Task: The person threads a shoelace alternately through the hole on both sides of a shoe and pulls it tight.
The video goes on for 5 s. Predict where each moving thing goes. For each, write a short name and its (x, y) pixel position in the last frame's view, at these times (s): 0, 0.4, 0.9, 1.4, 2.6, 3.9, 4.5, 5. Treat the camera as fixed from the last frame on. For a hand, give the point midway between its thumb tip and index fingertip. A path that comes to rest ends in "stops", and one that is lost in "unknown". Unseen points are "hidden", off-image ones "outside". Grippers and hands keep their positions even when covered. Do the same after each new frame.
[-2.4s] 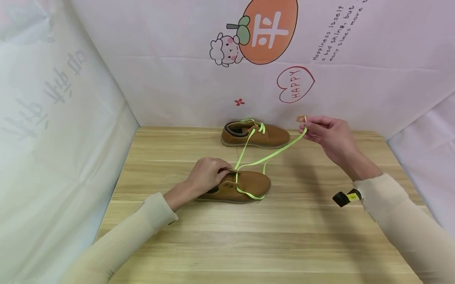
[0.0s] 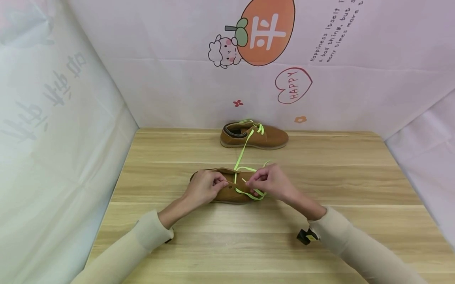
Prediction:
neon green shoelace: (246, 169) (245, 169) (244, 168) (245, 168) (245, 168) (245, 169) (240, 192) (237, 188)
right hand: (252, 186) (244, 195) (240, 195) (238, 194) (238, 187) (233, 189) (239, 176) (248, 161)

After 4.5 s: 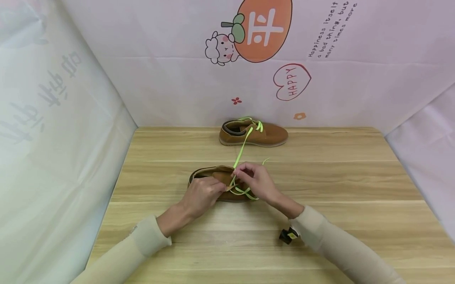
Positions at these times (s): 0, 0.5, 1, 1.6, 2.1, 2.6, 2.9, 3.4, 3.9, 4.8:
neon green shoelace: (239, 190) (236, 186) (235, 185) (236, 183) (235, 181) (234, 179) (234, 179) (235, 179) (235, 179) (236, 184)
right hand: (238, 174) (247, 159) (253, 146) (254, 138) (255, 128) (263, 114) (265, 112) (262, 140) (256, 174) (245, 232)

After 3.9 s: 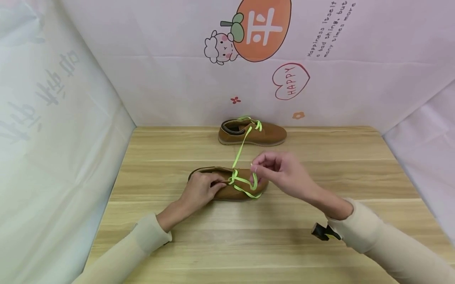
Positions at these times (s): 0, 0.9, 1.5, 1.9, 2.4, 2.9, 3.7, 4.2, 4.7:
left hand: (230, 184) (230, 184) (230, 185) (230, 185) (230, 184) (228, 175) (230, 169) stops
right hand: (256, 173) (245, 231) (243, 239) (242, 236) (258, 204) (277, 169) (272, 166) (269, 166) (273, 162)

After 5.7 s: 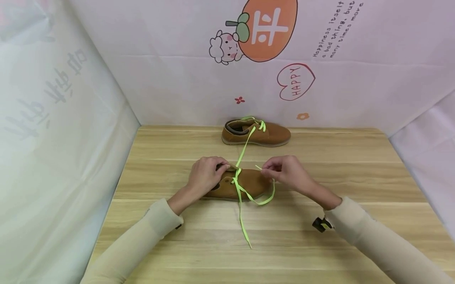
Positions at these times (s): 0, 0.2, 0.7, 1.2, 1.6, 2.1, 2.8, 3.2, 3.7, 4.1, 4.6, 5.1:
right hand: (267, 173) (263, 176) (255, 173) (251, 164) (248, 164) (247, 163) (242, 167) (240, 168) stops

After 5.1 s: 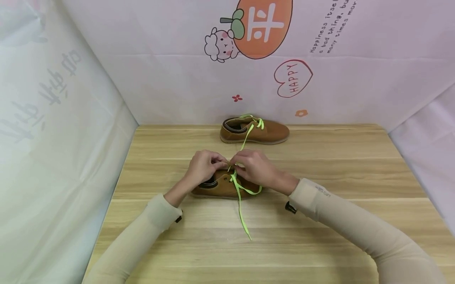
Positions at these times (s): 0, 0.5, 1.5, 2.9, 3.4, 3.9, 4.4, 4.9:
left hand: (232, 164) (231, 164) (231, 165) (232, 167) (232, 166) (232, 166) (229, 166) (228, 177)
right hand: (236, 167) (234, 169) (237, 156) (240, 137) (241, 136) (243, 140) (250, 141) (253, 144)

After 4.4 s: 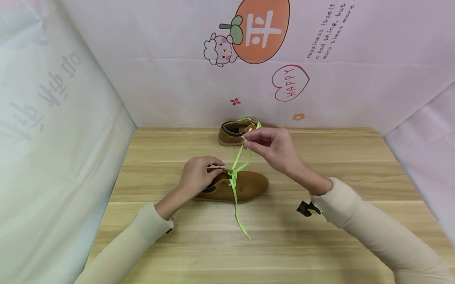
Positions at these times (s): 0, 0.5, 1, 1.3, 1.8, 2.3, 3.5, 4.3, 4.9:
neon green shoelace: (233, 182) (233, 182) (233, 181) (234, 182) (233, 182) (234, 186) (238, 199) (238, 200) (240, 204)
left hand: (227, 168) (226, 179) (225, 187) stops
right hand: (248, 143) (251, 147) (243, 157) (238, 164) (234, 172) (232, 177) (231, 181) (231, 183) (231, 186)

